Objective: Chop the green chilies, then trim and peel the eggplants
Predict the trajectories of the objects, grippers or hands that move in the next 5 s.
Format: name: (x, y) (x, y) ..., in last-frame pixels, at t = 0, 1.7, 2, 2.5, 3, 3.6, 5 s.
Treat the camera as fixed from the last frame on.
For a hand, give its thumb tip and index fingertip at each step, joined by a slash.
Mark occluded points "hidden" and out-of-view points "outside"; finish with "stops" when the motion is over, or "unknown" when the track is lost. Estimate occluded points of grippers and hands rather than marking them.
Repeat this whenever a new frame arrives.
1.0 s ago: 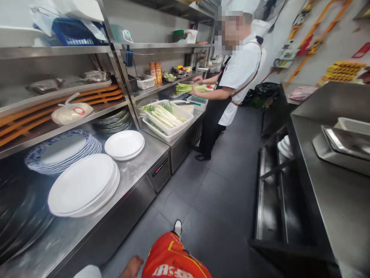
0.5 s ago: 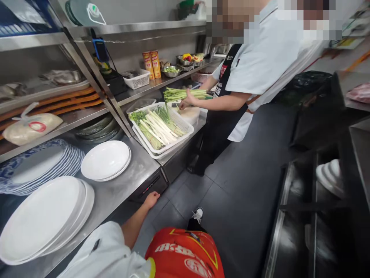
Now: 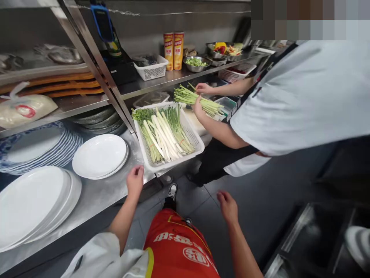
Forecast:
white perforated plastic basket: (168, 137) (168, 137) (168, 137) (168, 137) (168, 137) (168, 137) (166, 145)
bunch of white leek stalks: (164, 137) (163, 131) (162, 128) (160, 129) (161, 127) (157, 126) (158, 125)
left hand: (142, 168)/(143, 168) (162, 130)/(158, 131) (163, 129)/(161, 129) unknown
right hand: (220, 193)/(217, 194) (164, 135)/(168, 129) (164, 137)/(167, 128) (164, 136)/(169, 128) (165, 138)/(171, 130) (163, 137)/(172, 133) (194, 143)/(198, 144)

